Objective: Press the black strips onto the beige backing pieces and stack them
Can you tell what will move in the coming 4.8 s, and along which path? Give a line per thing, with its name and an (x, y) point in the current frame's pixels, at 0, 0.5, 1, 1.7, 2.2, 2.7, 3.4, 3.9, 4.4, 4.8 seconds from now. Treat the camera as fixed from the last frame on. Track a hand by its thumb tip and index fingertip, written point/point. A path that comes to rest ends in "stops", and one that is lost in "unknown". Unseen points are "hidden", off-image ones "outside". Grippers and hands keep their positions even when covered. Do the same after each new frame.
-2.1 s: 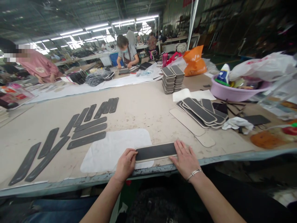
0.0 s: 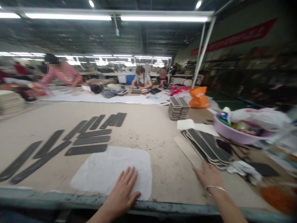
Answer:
beige backing piece: (190, 155) (177, 169) (160, 186) (148, 184) (152, 187) stops
black strip: (87, 149) (87, 149) (84, 150) (116, 148) (147, 176) (153, 185) stops
left hand: (137, 193)/(139, 173) (133, 184)/(133, 175) (106, 150)/(104, 152) (111, 155)/(111, 152) (124, 176)/(124, 173) (128, 185)/(124, 189) stops

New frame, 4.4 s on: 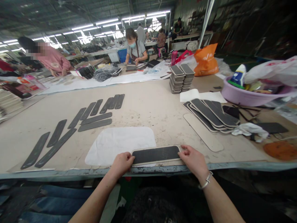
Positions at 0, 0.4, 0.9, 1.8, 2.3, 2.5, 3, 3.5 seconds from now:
black strip: (156, 154) (155, 155) (154, 155) (152, 155) (147, 155) (155, 153) (156, 153) (161, 154)
left hand: (134, 157)/(132, 163) (133, 157)/(131, 162) (130, 157)/(130, 157) (132, 159)/(135, 154) (131, 159)/(136, 154) (132, 159)/(136, 155) (133, 158)/(135, 154) (153, 164)/(151, 149)
right hand: (181, 152)/(181, 146) (180, 152)/(181, 149) (179, 153)/(180, 150) (180, 152)/(179, 150) (164, 156)/(165, 144) (133, 175)/(136, 153) (172, 160)/(176, 146) unknown

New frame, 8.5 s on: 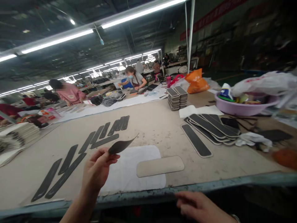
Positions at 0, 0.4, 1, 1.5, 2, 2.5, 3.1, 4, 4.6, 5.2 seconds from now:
black strip: (122, 146) (150, 171) (158, 169) stops
left hand: (110, 152)/(110, 150) (126, 172)/(126, 165) (135, 177)/(134, 180) (138, 170)/(137, 176) (137, 172)/(137, 177) (139, 172)/(137, 178) (138, 174)/(137, 179) (137, 176)/(141, 173) stops

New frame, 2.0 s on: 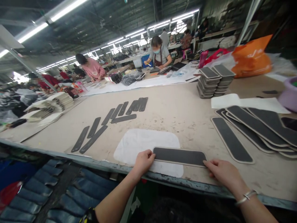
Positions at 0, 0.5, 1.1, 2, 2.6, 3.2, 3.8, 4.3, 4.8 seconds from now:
left hand: (153, 155)/(153, 159) (155, 155)/(152, 160) (154, 156)/(153, 161) (153, 159)/(158, 157) (152, 158)/(157, 156) (154, 159)/(157, 157) (154, 159)/(157, 157) (155, 158)/(157, 157) (153, 155)/(154, 153)
right hand: (205, 161)/(210, 173) (206, 160)/(209, 171) (204, 161)/(209, 171) (204, 161)/(208, 170) (205, 160)/(208, 170) (204, 161)/(208, 169) (167, 170)/(169, 152) (191, 164)/(196, 150) (197, 162)/(197, 145)

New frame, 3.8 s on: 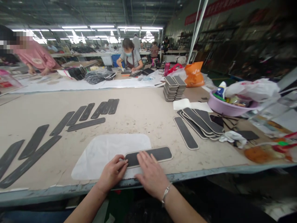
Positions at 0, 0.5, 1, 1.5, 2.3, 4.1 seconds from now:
beige backing piece: (148, 157) (148, 157) (148, 159) (170, 165) (210, 164) (205, 139)
black strip: (149, 156) (147, 156) (146, 156) (163, 160) (188, 157) (193, 136)
left hand: (126, 165)/(129, 163) (126, 165)/(129, 162) (125, 161)/(126, 158) (158, 173)/(161, 172) (180, 139)/(179, 138) unknown
right hand: (139, 173)/(140, 155) (160, 161)/(163, 147) (164, 158)/(164, 143) (175, 164)/(171, 164) (201, 173)/(201, 181) (199, 155)/(199, 145)

